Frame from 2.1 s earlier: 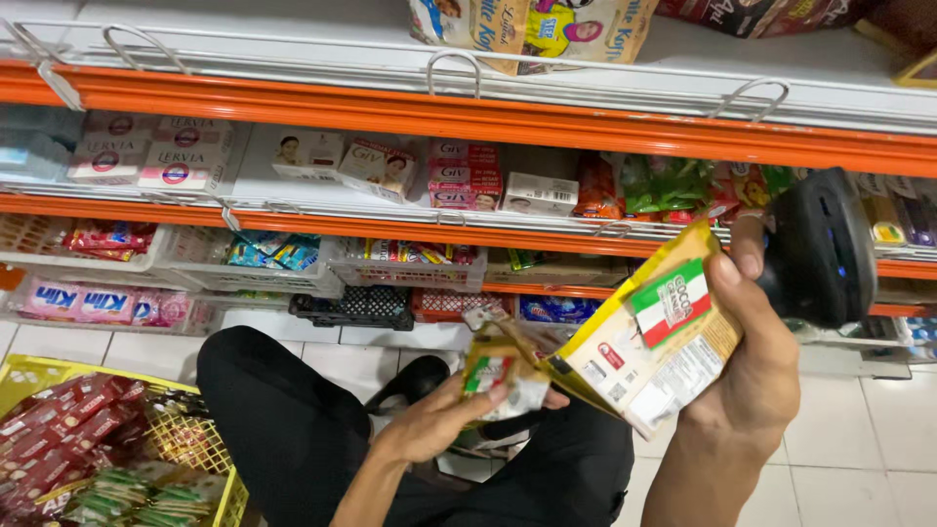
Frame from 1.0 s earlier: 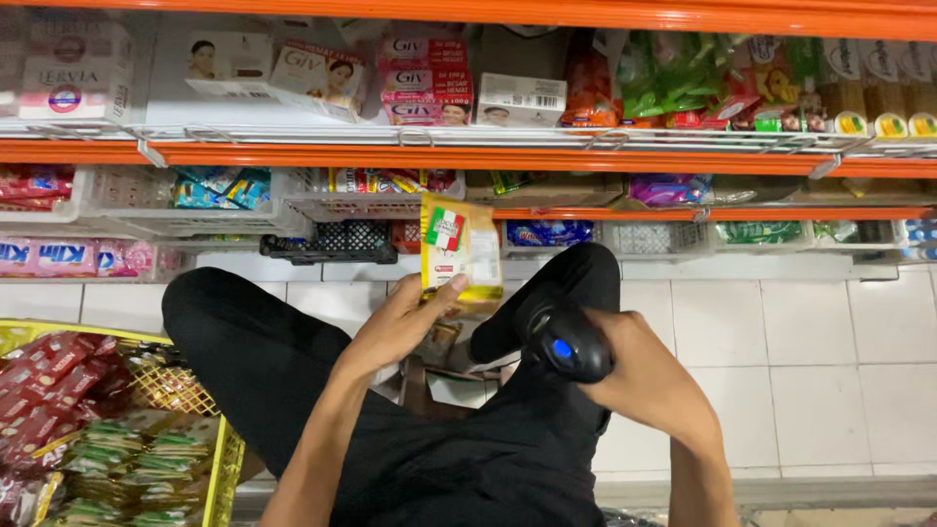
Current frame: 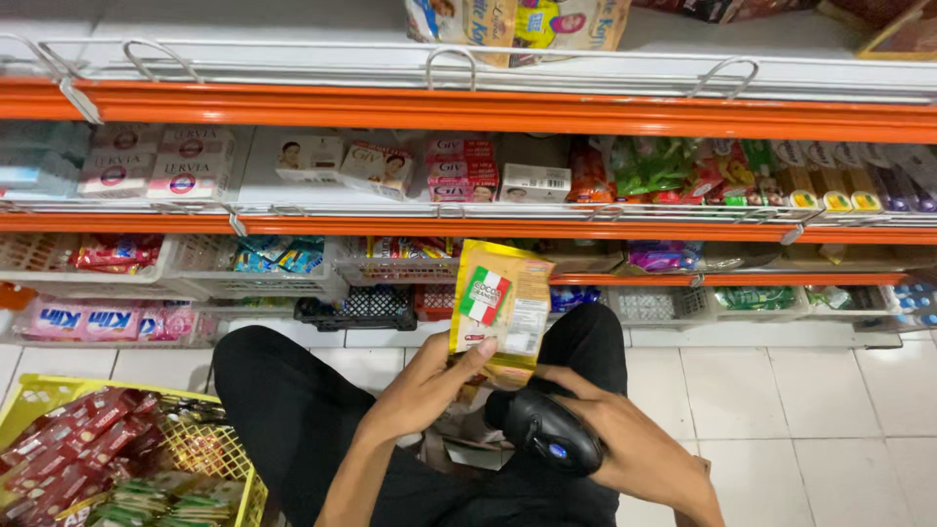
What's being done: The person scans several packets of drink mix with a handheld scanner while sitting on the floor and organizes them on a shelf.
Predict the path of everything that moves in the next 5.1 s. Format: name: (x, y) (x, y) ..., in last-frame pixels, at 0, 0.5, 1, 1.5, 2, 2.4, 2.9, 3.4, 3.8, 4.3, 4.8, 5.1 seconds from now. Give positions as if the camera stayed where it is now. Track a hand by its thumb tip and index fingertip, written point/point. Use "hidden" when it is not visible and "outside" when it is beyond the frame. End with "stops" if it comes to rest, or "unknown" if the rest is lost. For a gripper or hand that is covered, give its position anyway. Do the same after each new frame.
black handheld barcode scanner: (548, 430) (576, 403) (541, 423) (609, 344) (554, 418) (537, 390) (570, 330) (543, 370) (536, 373) (551, 370) (560, 365) (559, 376)
strip of yellow Good Day cappuccino sachets: (501, 307) (499, 334) (508, 334) (528, 334) (517, 326) (531, 326) (517, 350) (501, 328) (502, 322) (529, 318) (512, 335) (509, 325)
left hand: (492, 343)/(503, 346) (500, 364)/(501, 338) (503, 367)/(510, 349) (539, 332)/(545, 314) (514, 323)/(519, 312) (527, 328)/(532, 319) (532, 331)/(532, 333) (493, 314)/(497, 303) (499, 310)/(502, 297) (515, 339)/(521, 303) (525, 338)/(523, 326) (516, 336)/(516, 315)
right hand: (559, 451)/(540, 417) (573, 433)/(577, 384) (547, 443)/(547, 409) (585, 365)/(585, 349) (575, 441)/(571, 414) (549, 408)/(539, 372) (569, 345)/(568, 336) (558, 392)/(556, 377) (560, 397)/(546, 376) (540, 390)/(534, 362) (565, 389)/(571, 382) (562, 402)/(568, 387)

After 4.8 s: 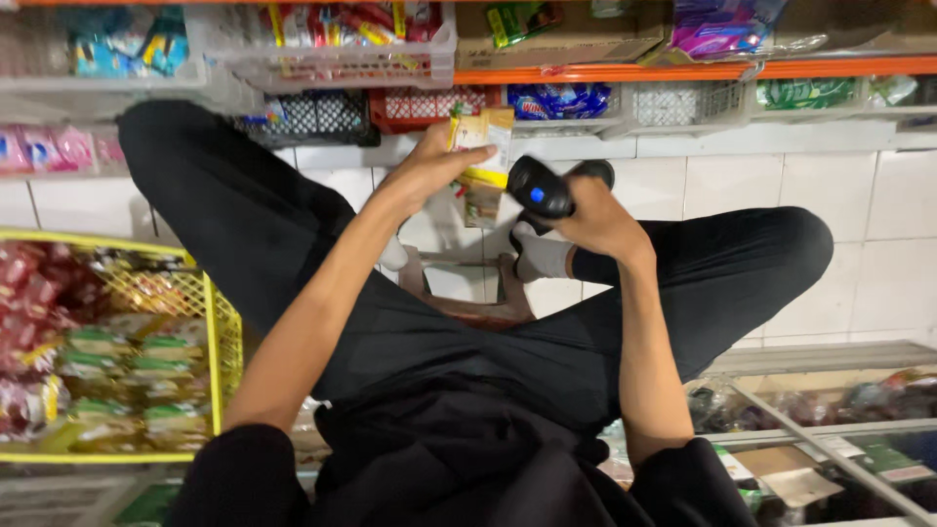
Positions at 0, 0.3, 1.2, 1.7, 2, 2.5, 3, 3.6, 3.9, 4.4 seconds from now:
black handheld barcode scanner: (539, 189) (535, 203) (586, 155) (554, 203) (524, 215) (519, 216) (523, 208) (576, 160) (544, 190) (532, 199)
strip of yellow Good Day cappuccino sachets: (480, 149) (476, 137) (498, 148) (480, 154) (481, 149) (480, 158) (486, 148) (485, 147) (485, 132) (483, 129)
left hand: (496, 153)/(495, 138) (485, 151)/(486, 123) (497, 170)/(512, 137) (489, 156)/(491, 134) (485, 154)/(489, 133) (484, 160)/(489, 141) (489, 157)/(492, 139) (500, 159)/(504, 140) (492, 140)/(486, 125) (483, 127)/(486, 112)
right hand: (541, 218)/(549, 211) (536, 233)/(544, 216) (560, 175)/(544, 151) (538, 223)/(549, 217) (533, 242)/(538, 236) (530, 237)/(530, 225) (514, 236)/(516, 201) (545, 181)/(552, 187) (530, 218)/(550, 210) (529, 223)/(543, 214)

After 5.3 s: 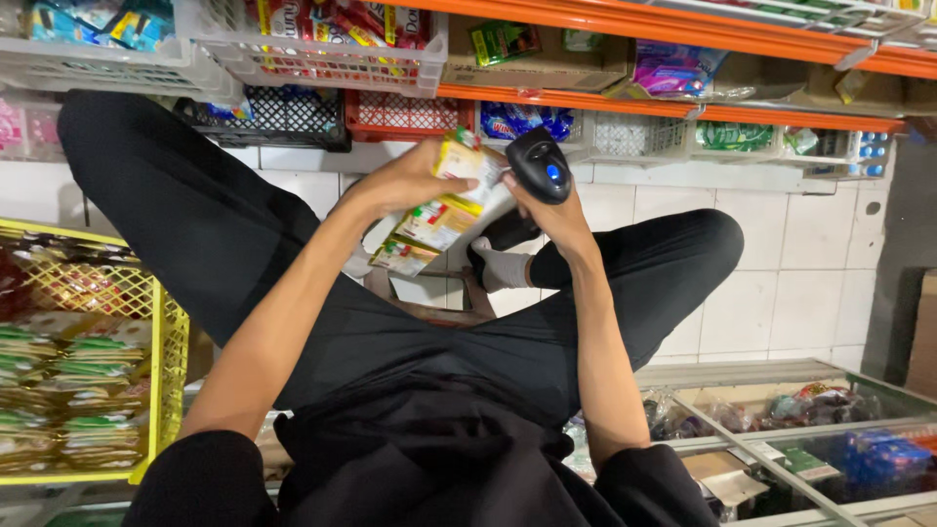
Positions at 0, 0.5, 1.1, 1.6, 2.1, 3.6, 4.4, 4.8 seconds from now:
black handheld barcode scanner: (539, 168) (499, 204) (497, 205) (496, 204) (498, 203) (529, 185) (489, 211) (501, 181)
strip of yellow Good Day cappuccino sachets: (457, 187) (451, 149) (453, 157) (447, 151) (446, 149) (462, 180) (439, 158) (438, 173)
left hand: (478, 191)/(477, 177) (453, 164)/(450, 147) (455, 171)/(453, 155) (451, 166)/(450, 154) (450, 163)/(449, 150) (474, 178)/(485, 171) (443, 153)/(439, 151) (447, 127)/(465, 140)
right hand: (509, 186)/(512, 180) (501, 229)/(508, 218) (500, 227)/(510, 219) (499, 227)/(509, 217) (503, 224)/(510, 215) (498, 212)/(495, 192) (499, 230)/(503, 219) (477, 207)/(482, 201)

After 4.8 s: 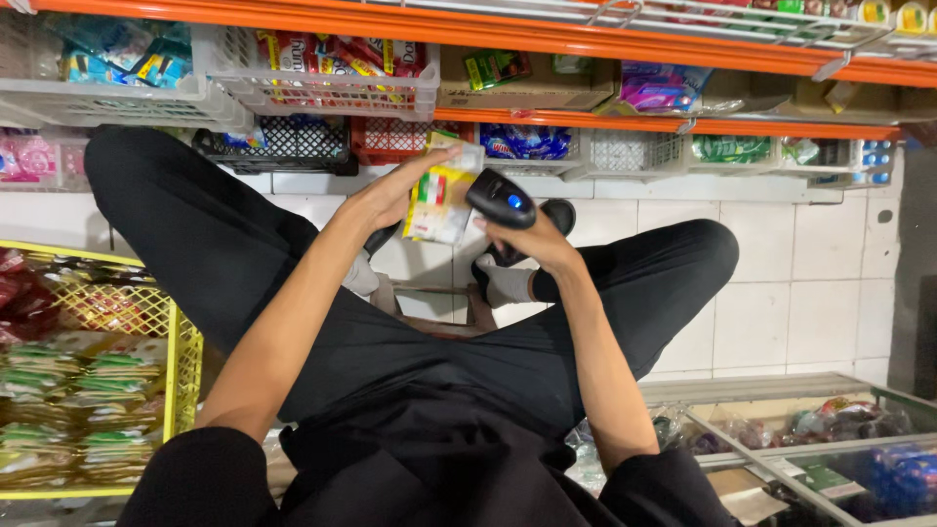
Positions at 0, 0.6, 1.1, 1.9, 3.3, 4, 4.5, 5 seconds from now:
black handheld barcode scanner: (502, 201) (494, 225) (496, 229) (539, 183) (553, 176) (509, 196) (568, 179) (516, 192)
strip of yellow Good Day cappuccino sachets: (441, 195) (448, 183) (450, 187) (479, 206) (476, 188) (451, 193) (507, 206) (506, 222)
left hand: (448, 152)/(466, 163) (450, 214)/(454, 185) (442, 225)/(447, 187) (461, 225)/(475, 206) (474, 205)/(481, 177) (436, 139)/(450, 151) (490, 262)/(498, 202) (495, 238)/(494, 201)
right hand: (479, 226)/(485, 220) (492, 247)/(502, 239) (504, 248)/(510, 242) (506, 212)/(512, 184) (514, 181)/(523, 192) (471, 218)/(485, 204) (532, 180)/(543, 183) (508, 215)/(515, 192)

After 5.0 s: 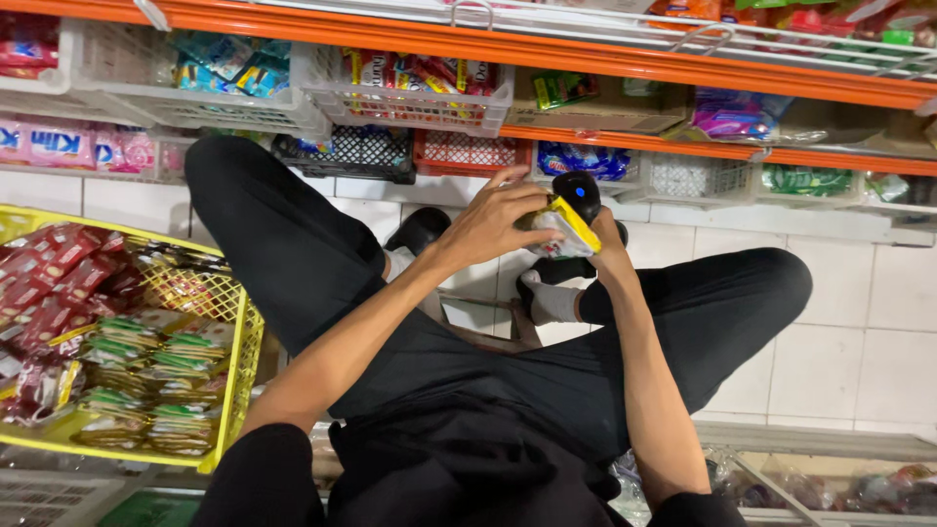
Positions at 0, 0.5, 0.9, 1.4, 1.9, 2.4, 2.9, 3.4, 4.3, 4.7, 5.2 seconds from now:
black handheld barcode scanner: (577, 198) (584, 199) (618, 191) (629, 187) (618, 181) (641, 188) (626, 187) (567, 202) (880, 245) outside hidden
strip of yellow Good Day cappuccino sachets: (565, 228) (526, 192) (553, 213) (579, 213) (542, 197) (581, 199) (565, 238) (504, 180) (602, 193) (435, 44) hidden
left hand: (556, 245)/(558, 207) (524, 165)/(492, 158) (548, 211)/(530, 158) (559, 257)/(587, 206) (539, 176)/(537, 152) (554, 270)/(558, 162) (521, 281)/(588, 231) (503, 147)/(499, 129) (515, 186)/(482, 87) (283, 130)/outside unknown
right hand: (567, 221)/(575, 197) (563, 210)/(558, 189) (586, 196)/(588, 186) (606, 180)/(589, 182) (589, 192)/(597, 176) (617, 177)/(602, 170) (595, 193)/(589, 192) (574, 201)/(542, 200) (702, 261)/(788, 180) (655, 175)/outside unknown

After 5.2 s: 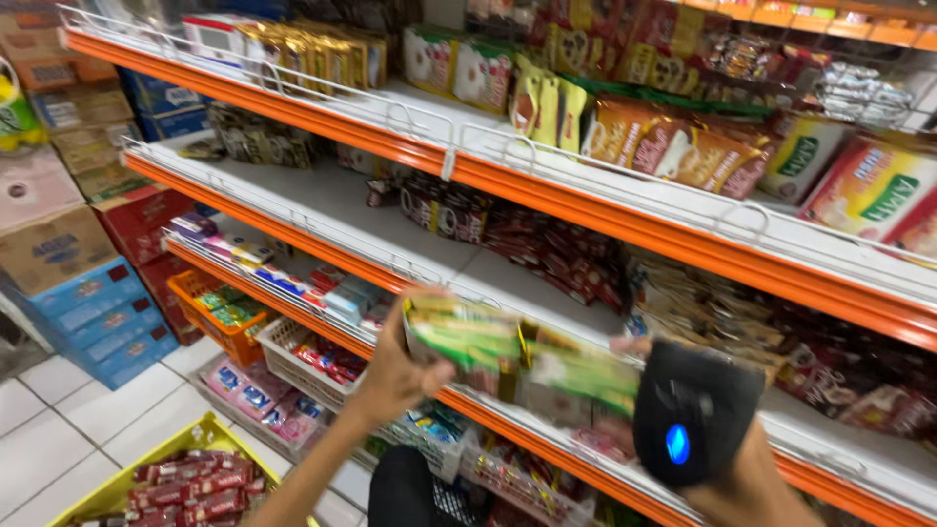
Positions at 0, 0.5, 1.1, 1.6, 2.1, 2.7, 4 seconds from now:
black handheld barcode scanner: (694, 414) (486, 51) (448, 98) (439, 118) (445, 119) (448, 114) (362, 501)
strip of yellow Good Day cappuccino sachets: (520, 362) (422, 78) (418, 101) (449, 95) (458, 90) (464, 86) hidden
left hand: (457, 364)/(446, 293) (414, 99)/(399, 46) (434, 147)/(435, 91) (431, 124)/(436, 82) (439, 120)/(439, 81) (447, 112)/(449, 80) (377, 442)/(368, 433)
right hand: (637, 400)/(646, 355) (494, 108)/(490, 48) (488, 119)/(471, 83) (470, 142)/(463, 109) (467, 146)/(465, 109) (468, 143)/(465, 104) outside/(357, 508)

